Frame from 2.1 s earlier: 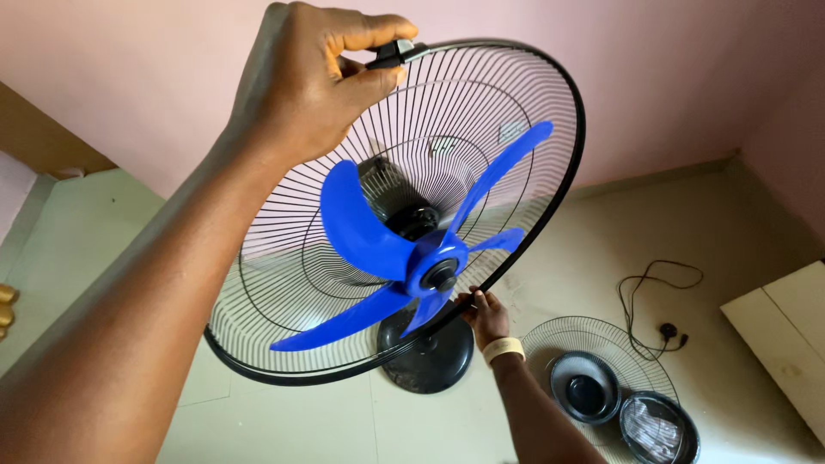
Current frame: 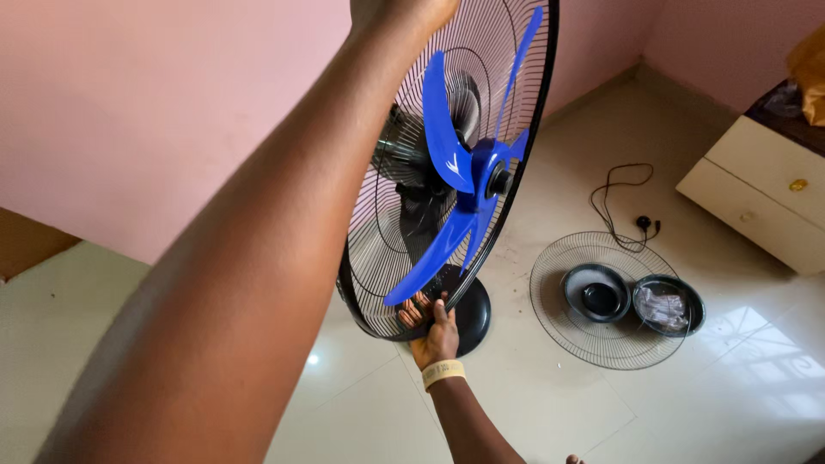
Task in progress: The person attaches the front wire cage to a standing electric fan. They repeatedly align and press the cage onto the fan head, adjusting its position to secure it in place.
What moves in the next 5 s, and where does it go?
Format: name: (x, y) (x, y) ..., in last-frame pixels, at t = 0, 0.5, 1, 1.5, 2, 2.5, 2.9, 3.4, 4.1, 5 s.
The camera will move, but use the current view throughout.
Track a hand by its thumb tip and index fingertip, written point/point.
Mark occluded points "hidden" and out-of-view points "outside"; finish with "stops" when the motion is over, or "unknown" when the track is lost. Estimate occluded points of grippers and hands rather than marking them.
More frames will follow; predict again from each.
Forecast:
black plastic fan rim ring: (451, 135) (456, 136) (451, 134) (446, 140) (465, 167) (455, 163) (500, 166) (493, 163) (488, 170) (479, 152)
right hand: (442, 300)/(438, 291) (454, 296)/(439, 284) (445, 290)/(435, 284) (444, 293)/(435, 291) (538, 194)/(548, 182) outside outside outside outside outside

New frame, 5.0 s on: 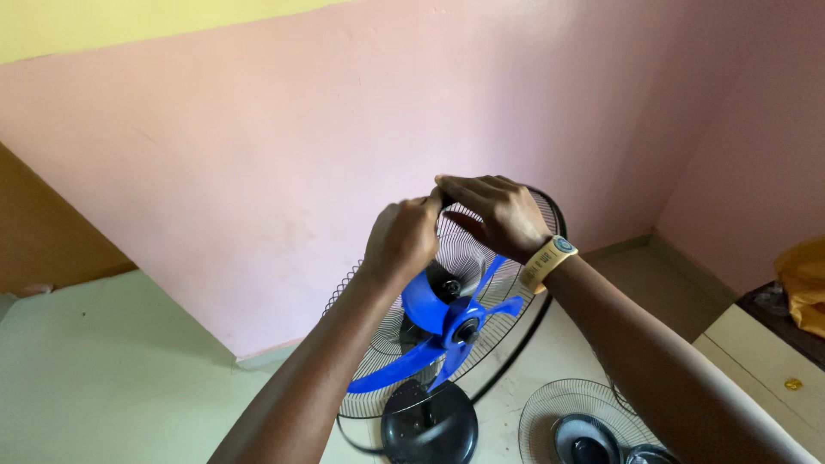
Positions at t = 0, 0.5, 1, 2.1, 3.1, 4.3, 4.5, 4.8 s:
black plastic fan rim ring: (449, 322) (451, 317) (453, 295) (447, 294) (442, 294) (681, 370) (621, 378) (481, 336)
left hand: (428, 216)/(441, 192) (417, 236)/(411, 223) (403, 244)/(395, 233) (401, 246)/(389, 231) (362, 287)/(351, 270) (580, 261)/(572, 243) (541, 234)/(536, 241) (431, 214)/(430, 209)
right hand: (453, 211)/(447, 183) (451, 207)/(446, 189) (446, 211)/(450, 191) (467, 204)/(457, 179) (452, 209)/(442, 190) (640, 266)/(614, 232) (641, 215)/(624, 194) (539, 187)/(528, 174)

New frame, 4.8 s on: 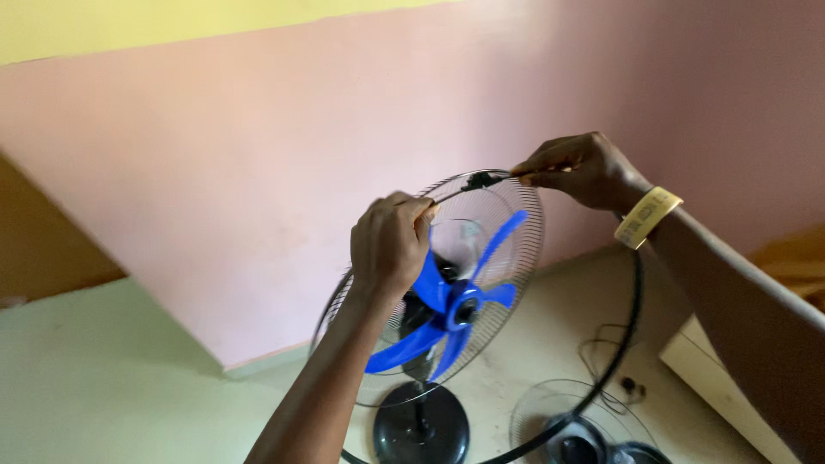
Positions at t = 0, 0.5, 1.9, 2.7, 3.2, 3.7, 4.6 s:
black plastic fan rim ring: (480, 322) (456, 300) (434, 301) (435, 294) (429, 292) (436, 284) (426, 269)
left hand: (431, 208)/(429, 203) (401, 215)/(398, 215) (389, 244)/(376, 240) (358, 267)/(337, 267) (337, 308)/(321, 283) (311, 326)/(315, 322) (296, 321)/(296, 319)
right hand: (527, 182)/(516, 171) (473, 179)/(461, 172) (460, 182)/(466, 183) (463, 177)/(459, 174) (462, 177)/(465, 180) (460, 176)/(464, 176) (511, 171)/(494, 186)

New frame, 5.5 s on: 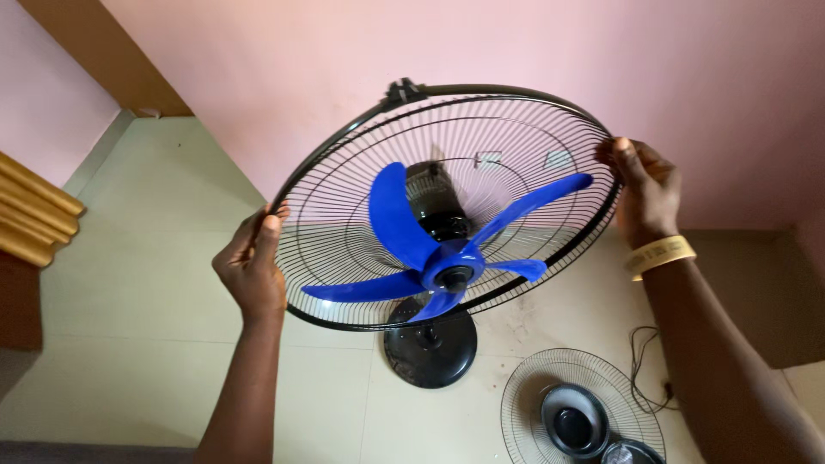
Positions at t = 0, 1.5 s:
black plastic fan rim ring: (446, 209) (425, 220)
right hand: (621, 140)/(607, 142) (500, 88)/(499, 80)

